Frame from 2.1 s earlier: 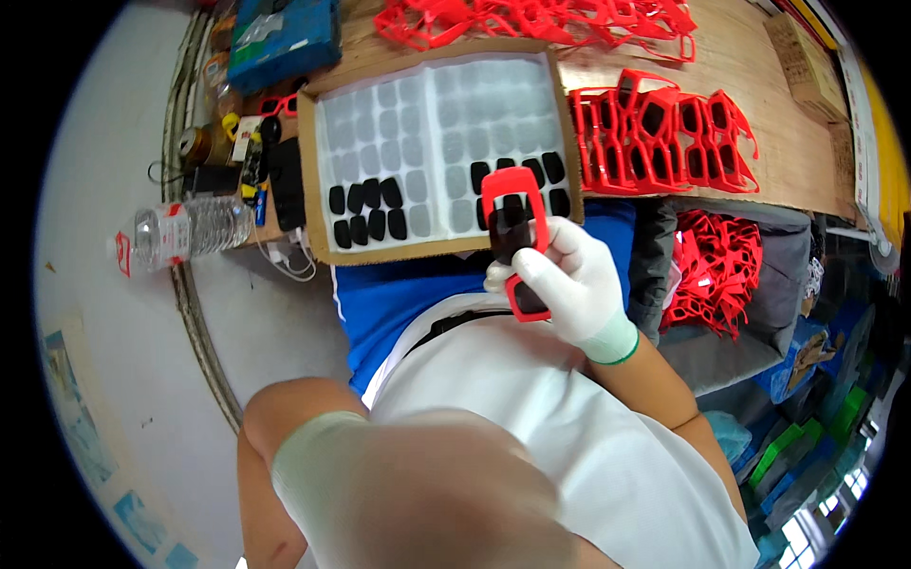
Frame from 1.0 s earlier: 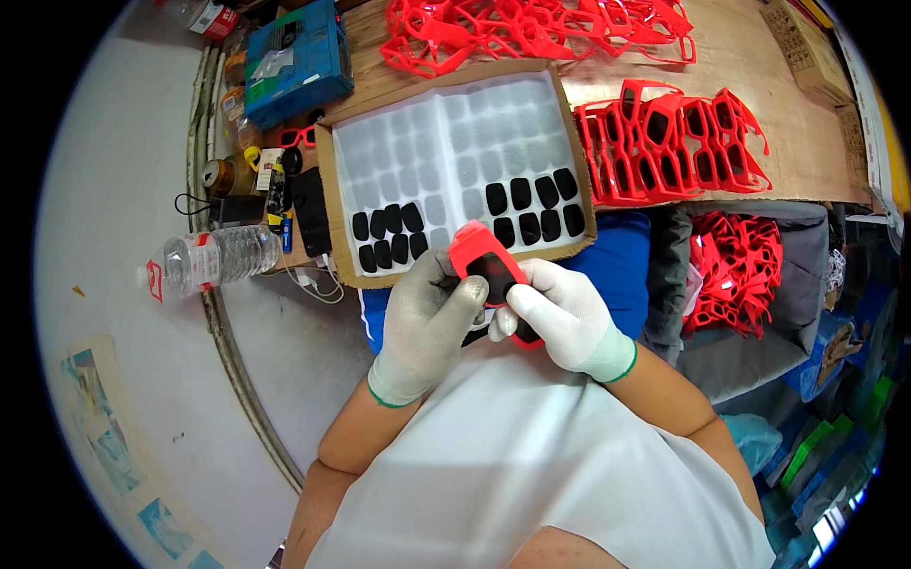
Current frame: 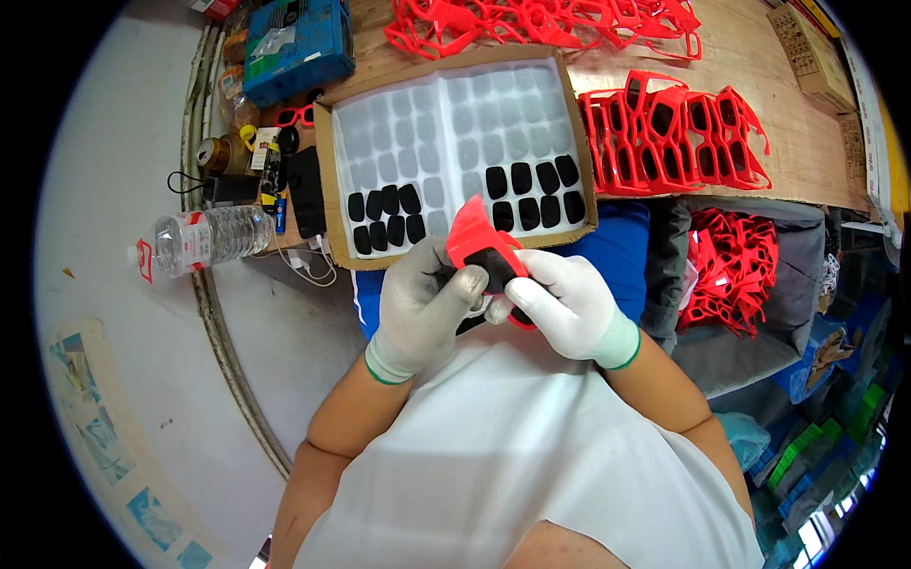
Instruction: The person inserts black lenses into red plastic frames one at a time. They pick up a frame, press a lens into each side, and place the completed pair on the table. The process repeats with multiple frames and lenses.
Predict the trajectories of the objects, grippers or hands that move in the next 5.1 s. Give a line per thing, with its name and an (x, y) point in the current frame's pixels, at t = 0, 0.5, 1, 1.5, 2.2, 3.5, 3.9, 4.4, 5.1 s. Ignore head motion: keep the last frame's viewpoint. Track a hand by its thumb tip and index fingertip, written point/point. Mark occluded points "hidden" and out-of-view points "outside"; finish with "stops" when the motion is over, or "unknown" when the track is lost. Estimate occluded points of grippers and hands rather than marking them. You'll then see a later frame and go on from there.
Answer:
red sunglasses frame: (487, 259) (490, 256) (491, 260) (451, 266) (447, 264) (455, 242) (466, 228) (739, 144) (736, 140)
black lens: (488, 267) (491, 268) (498, 284) (461, 290) (458, 284) (448, 260) (472, 251) hidden hidden
left hand: (473, 271)/(479, 263) (480, 267)/(490, 262) (483, 292)/(499, 283) (437, 299)/(449, 287) (431, 282)/(444, 272) (451, 266)/(441, 253) (464, 263)/(468, 230) (402, 34)/(406, 52) (355, 21)/(355, 19)
right hand: (515, 285)/(492, 272) (518, 287)/(503, 277) (517, 303)/(505, 311) (485, 311)/(492, 325) (477, 306)/(476, 311) (471, 280)/(497, 286) (499, 264)/(496, 269) (751, 131)/(752, 144) (743, 129)/(744, 128)

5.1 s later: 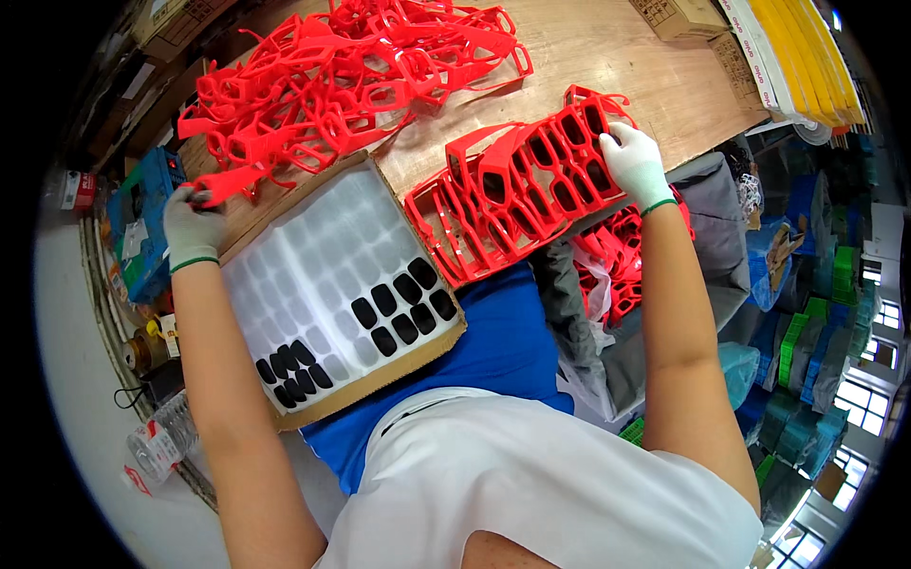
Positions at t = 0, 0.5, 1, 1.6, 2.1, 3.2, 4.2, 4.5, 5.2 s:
red sunglasses frame: (228, 182) (261, 354) (354, 399) (342, 383) (416, 381) (405, 399) (403, 402) (407, 413) (402, 412)
black lens: (364, 313) (364, 313) (365, 300) (427, 404) (425, 399) (413, 410) (409, 415) (413, 423) (407, 422)
left hand: (193, 185)/(192, 181) (264, 375)/(265, 350) (360, 427)/(363, 413) (353, 416)/(355, 398) (417, 417)/(423, 394) (397, 429)/(406, 412) (404, 433)/(402, 417) (400, 440)/(413, 426) (393, 439)/(404, 430)
right hand: (603, 133)/(605, 128) (445, 286)/(436, 274) (375, 310)/(373, 292) (441, 404)/(422, 396) (442, 390)/(435, 367) (425, 411)/(412, 411) (414, 411)/(409, 410) (422, 418)/(415, 421) (420, 425)/(399, 416)

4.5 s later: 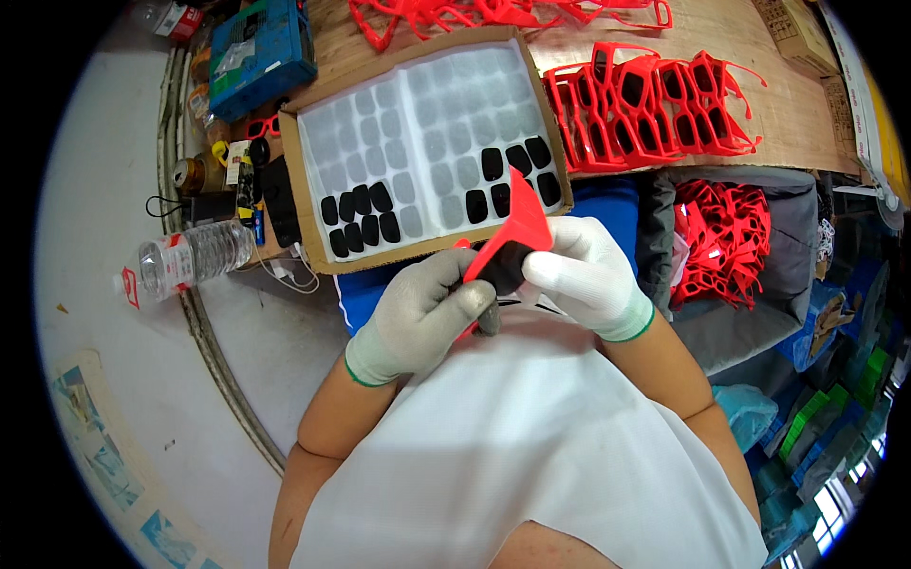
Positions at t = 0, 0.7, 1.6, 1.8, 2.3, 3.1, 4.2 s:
red sunglasses frame: (504, 253) (498, 251) (498, 242) (496, 247) (497, 260) (497, 240) (467, 236)
black lens: (505, 267) (498, 266) (497, 260) (497, 257) (502, 253) (497, 253) (471, 247)
left hand: (483, 286)/(497, 281) (473, 283)/(484, 283) (484, 277)/(486, 261) (472, 272)/(486, 255) (485, 269)/(504, 264) (485, 273)/(485, 254) (463, 268)/(457, 239)
right hand: (526, 255)/(510, 265) (521, 261)/(492, 255) (514, 257)/(504, 262) (520, 245)/(500, 243) (538, 244)/(505, 242) (503, 252)/(525, 268) (479, 258)/(471, 264)

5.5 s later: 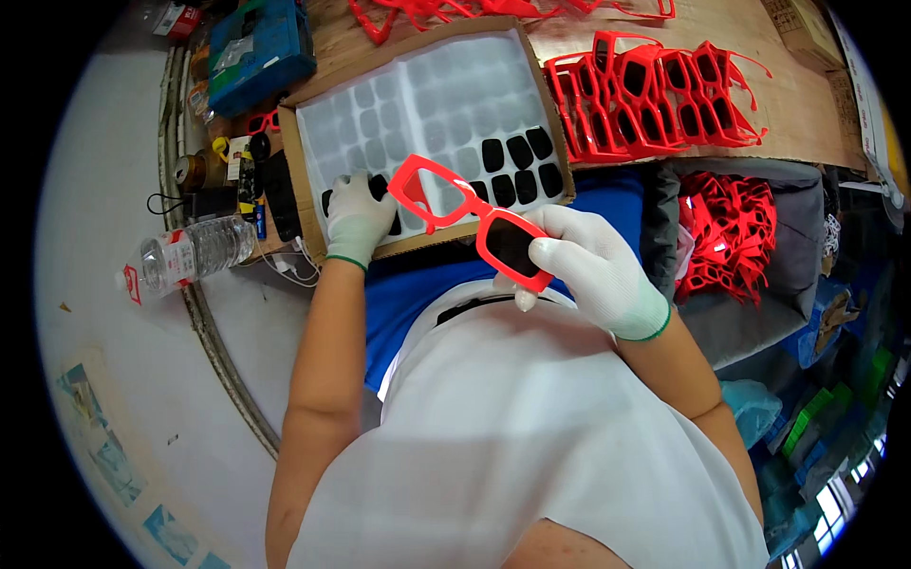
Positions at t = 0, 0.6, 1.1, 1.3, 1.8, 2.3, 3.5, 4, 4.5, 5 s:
red sunglasses frame: (471, 218) (510, 223) (467, 245) (469, 244) (471, 246) (466, 248) (454, 247) (450, 255) (455, 257) (440, 249)
black lens: (512, 246) (531, 280) (509, 304) (518, 301) (517, 306) (517, 311) hidden (505, 318) (506, 315) hidden
black lens: (377, 186) (430, 257) (471, 259) (476, 249) (475, 253) (473, 258) (466, 266) (459, 273) (462, 269) (458, 277)
left hand: (391, 195)/(365, 181) (420, 251)/(422, 232) (453, 251)/(467, 234) (463, 247)/(471, 230) (459, 255)/(472, 239) (464, 256)/(476, 246) (460, 271)/(473, 258) (453, 277)/(470, 264) (460, 265)/(469, 257) (453, 286)/(478, 269)
right hand: (542, 254)/(500, 246) (536, 288)/(499, 201) (503, 275)/(479, 268) (505, 265)/(480, 260) (506, 271)/(479, 270) (506, 271)/(478, 273) (500, 279)/(480, 275) (496, 288)/(478, 292) (499, 282)/(481, 286) (493, 289)/(489, 308)

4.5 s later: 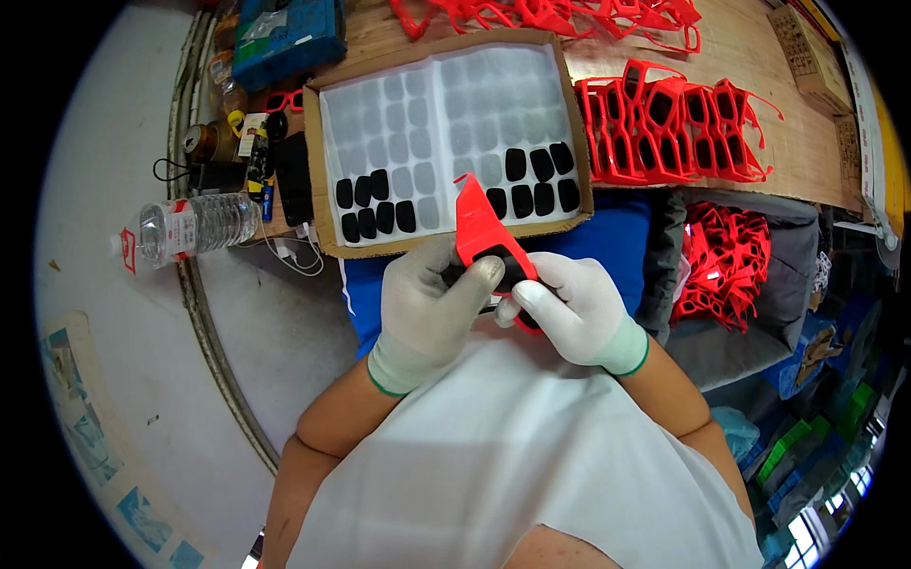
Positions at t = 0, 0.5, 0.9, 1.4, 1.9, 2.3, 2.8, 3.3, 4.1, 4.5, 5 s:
red sunglasses frame: (495, 256) (493, 243) (501, 245) (478, 224) (554, 180) (756, 135) (759, 134) (745, 129) (752, 126) stops
red sunglasses frame: hidden hidden hidden hidden hidden (406, 4) (342, 55) (362, 195) (461, 216) (414, 201) (495, 210)
black lens: (498, 269) (507, 273) (502, 250) (476, 236) (556, 212) (756, 116) (759, 119) (741, 110) stops
black lens: (495, 203) (495, 203) (495, 203) (495, 203) (495, 203) (495, 203) (495, 203) (495, 203) (490, 231) (487, 250) (504, 223)
left hand: (488, 265)/(496, 259) (494, 284)/(520, 270) (493, 261)/(493, 251) (474, 240)/(471, 235) (487, 152)/(485, 142) outside (329, 49)/(338, 50) (345, 205)/(355, 185) (446, 253)/(463, 243) (419, 235)/(431, 223) (484, 249)/(493, 236)
right hand: (524, 286)/(504, 288) (523, 292)/(515, 310) (514, 278)/(512, 293) (492, 254)/(498, 265) (595, 202)/(594, 223) (758, 131)/(755, 137) (767, 129)/(765, 129) (766, 122)/(771, 122) (492, 210)/(493, 192) (493, 251)/(491, 228) (526, 215)/(526, 202)

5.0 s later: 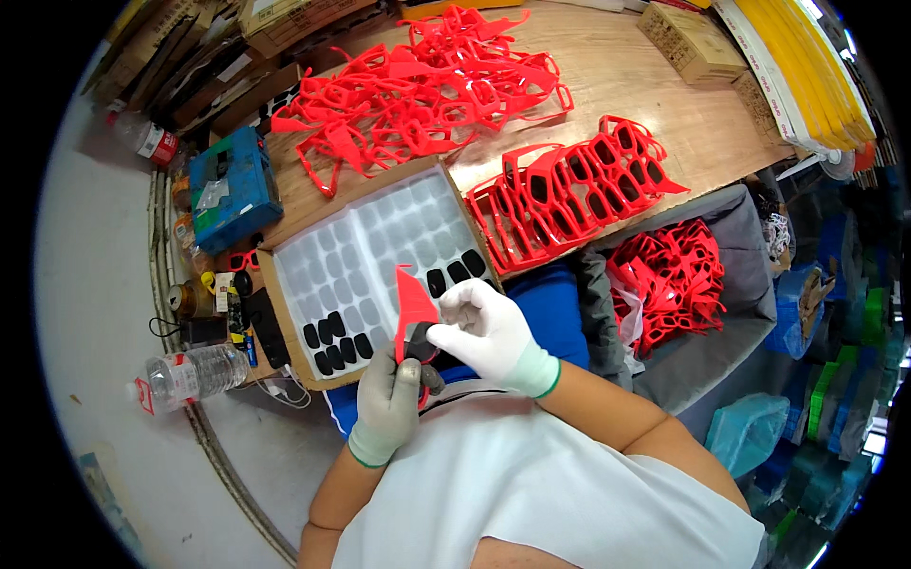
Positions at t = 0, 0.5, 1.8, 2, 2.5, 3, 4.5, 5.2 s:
red sunglasses frame: (416, 331) (421, 340) (429, 338) (431, 337) (418, 353) (419, 327) (418, 338) (418, 346)
black lens: (421, 341) (426, 349) (433, 354) (436, 350) (429, 365) (451, 358) (463, 381) (459, 389)
black lens: (363, 346) (363, 346) (363, 346) (363, 346) (363, 346) (361, 343) (421, 346) (419, 350)
left hand: (414, 364)/(422, 351) (414, 365)/(424, 361) (416, 375)/(426, 368) (424, 369)/(423, 368) (423, 387)/(416, 373) (369, 348)/(353, 329) (408, 352)/(413, 339) (407, 348)/(410, 342)
right hand: (433, 332)/(435, 320) (440, 341)/(429, 348) (444, 355)/(429, 350) (442, 350)/(446, 352) (435, 363)/(443, 318) (467, 376)/(440, 331) (444, 350)/(434, 358) (440, 356)/(430, 362)

